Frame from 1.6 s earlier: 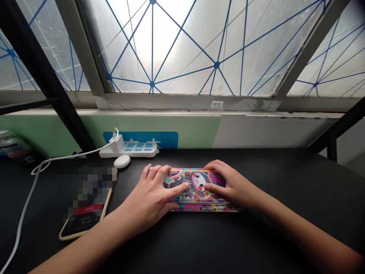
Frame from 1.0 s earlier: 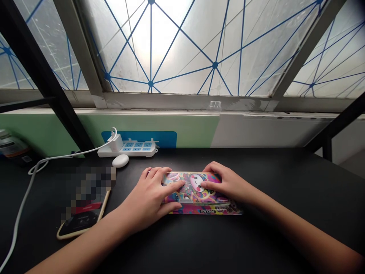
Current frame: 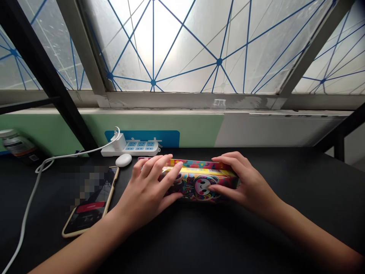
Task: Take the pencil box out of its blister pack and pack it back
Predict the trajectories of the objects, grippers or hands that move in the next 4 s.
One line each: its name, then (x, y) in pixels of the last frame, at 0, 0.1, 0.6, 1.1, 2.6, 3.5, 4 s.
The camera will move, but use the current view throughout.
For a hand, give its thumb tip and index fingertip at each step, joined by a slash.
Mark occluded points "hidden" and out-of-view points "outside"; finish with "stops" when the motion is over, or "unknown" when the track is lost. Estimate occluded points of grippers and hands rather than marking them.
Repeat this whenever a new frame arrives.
green cartoon pencil box: (192, 184) (192, 180) (187, 184) hidden hidden hidden (182, 190)
colorful printed backing card: (193, 164) (193, 167) (189, 174) (188, 180) (207, 182) (212, 181) (231, 185)
clear plastic blister shell: (192, 184) (192, 180) (187, 185) hidden hidden hidden (180, 201)
left hand: (177, 189)/(180, 165) (175, 185)/(177, 162) (172, 187)/(173, 176) (178, 200)/(179, 182) (183, 206)/(175, 173) (183, 206)/(174, 172) (188, 212)/(181, 175)
right hand: (213, 183)/(212, 161) (213, 183)/(212, 163) (211, 189)/(204, 178) (203, 197)/(190, 187) (217, 209)/(204, 184) (215, 213)/(202, 185) (221, 215)/(204, 188)

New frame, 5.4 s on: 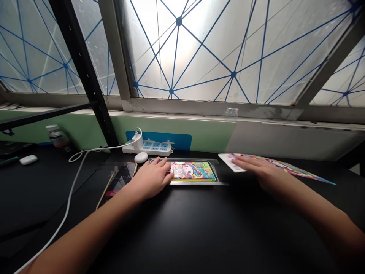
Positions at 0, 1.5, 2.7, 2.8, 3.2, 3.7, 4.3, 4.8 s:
green cartoon pencil box: (185, 170) (194, 171) (192, 172) stops
colorful printed backing card: (273, 167) (200, 207) stops
clear plastic blister shell: (189, 174) (203, 174) (203, 179) stops
left hand: (174, 173)/(172, 169) (180, 181)/(177, 165) (176, 177)/(176, 166) (176, 177)/(176, 166) (176, 177)/(176, 166) (178, 176)/(177, 166) (177, 175)/(176, 158) (175, 171)/(173, 152)
right hand: (256, 173)/(230, 162) (172, 230)/(165, 205) (178, 235)/(168, 211) (177, 235)/(168, 211) (179, 228)/(172, 219) (212, 172)/(210, 167) (208, 178)/(207, 166) (210, 181)/(214, 166)

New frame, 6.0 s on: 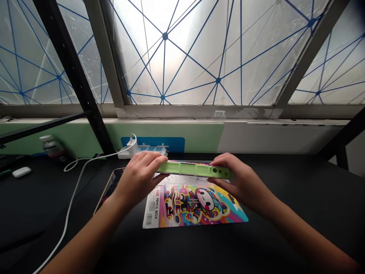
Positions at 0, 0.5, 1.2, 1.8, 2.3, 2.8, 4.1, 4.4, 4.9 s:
green cartoon pencil box: (193, 169) (186, 211) (190, 210) (190, 209) (191, 209) (192, 213) (192, 209) (193, 207) (190, 207)
left hand: (166, 173)/(167, 163) (152, 225)/(156, 202) (153, 224)/(145, 189) (154, 228)/(154, 200) (154, 228)/(144, 194) (149, 222)/(137, 192) (154, 222)/(151, 205) (153, 223)/(151, 205) (156, 225)/(150, 194)
right hand: (211, 178)/(212, 169) (221, 226)/(213, 220) (219, 222)/(213, 198) (211, 180)/(209, 170) (220, 183)/(216, 165) (232, 226)/(217, 171) (227, 203)/(218, 188) (220, 195)/(213, 185) (186, 200)/(185, 193)

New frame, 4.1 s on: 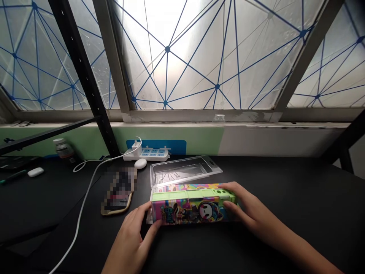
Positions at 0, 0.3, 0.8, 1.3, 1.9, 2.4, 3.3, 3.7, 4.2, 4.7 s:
green cartoon pencil box: (193, 207) (194, 205) (191, 205) (191, 204) (192, 208) (193, 208) (188, 158) (184, 169) stops
clear plastic blister shell: (184, 171) (184, 171) (184, 171) (184, 171) (184, 171) (184, 171) (184, 171) (184, 171) (184, 171) (185, 162)
left hand: (157, 218)/(155, 203) (156, 219)/(155, 203) (159, 221)/(153, 192) (159, 219)/(156, 192) (161, 220)/(159, 197) (148, 228)/(156, 196) (168, 171)/(163, 155) (166, 181)/(161, 167) (188, 177)/(185, 162) (183, 179)/(180, 166)
right hand: (226, 202)/(217, 187) (219, 194)/(213, 185) (188, 198)/(186, 192) (191, 184)/(188, 187) (236, 237)/(225, 209) (232, 217)/(222, 189) (214, 167)/(212, 153) (207, 173)/(204, 161) (206, 182)/(199, 175) (195, 202)/(192, 186)

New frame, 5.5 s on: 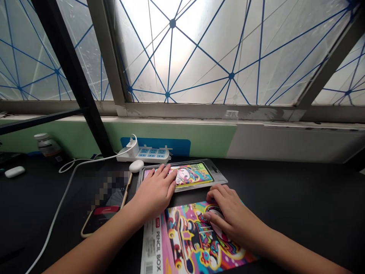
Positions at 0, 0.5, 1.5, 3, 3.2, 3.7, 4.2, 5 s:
green cartoon pencil box: (180, 177) (180, 180) (186, 192) (192, 201) (195, 200) (194, 201) (199, 206) (186, 204)
colorful printed backing card: (198, 237) (221, 238) (269, 200) (269, 211) (266, 212) (268, 215) (259, 219) (247, 214)
clear plastic blister shell: (182, 177) (181, 181) (191, 193) (201, 203) (204, 202) (203, 204) (213, 210) (185, 208)
left hand: (176, 182)/(178, 171) (173, 183)/(179, 175) (178, 192)/(185, 187) (196, 206)/(201, 196) (196, 207)/(199, 196) (188, 197)/(184, 182) (191, 187)/(194, 183) (156, 167)/(173, 167)
right hand: (204, 210)/(209, 206) (219, 199)/(227, 201) (232, 179)/(235, 183) (228, 180)/(229, 187) (236, 184)/(238, 189) (241, 190)/(242, 194) (232, 191)/(232, 196) (223, 189)/(219, 179)

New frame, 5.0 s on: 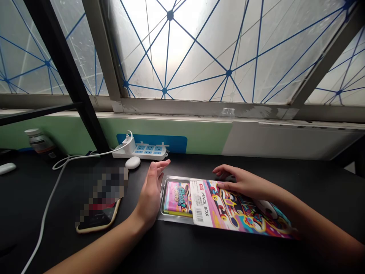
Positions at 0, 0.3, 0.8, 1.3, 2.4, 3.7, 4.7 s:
green cartoon pencil box: (181, 198) hidden hidden hidden (209, 195) (202, 203) (197, 195)
colorful printed backing card: (240, 207) (204, 198) (208, 196) (214, 192) (213, 181) (203, 227) (199, 212)
clear plastic blister shell: (180, 201) hidden hidden hidden (209, 198) (202, 206) (197, 197)
left hand: (152, 162)/(169, 162) (151, 161)/(167, 161) (185, 195)/(187, 179) (193, 213)/(189, 184) (196, 212)/(195, 184) (177, 220)/(188, 184) (188, 191)/(187, 181)
right hand: (218, 184)/(214, 175) (187, 180)/(187, 168) (207, 206)/(199, 189) (209, 209)/(199, 192) (222, 204)/(221, 182) (231, 223)/(209, 184) (227, 209)/(211, 187)

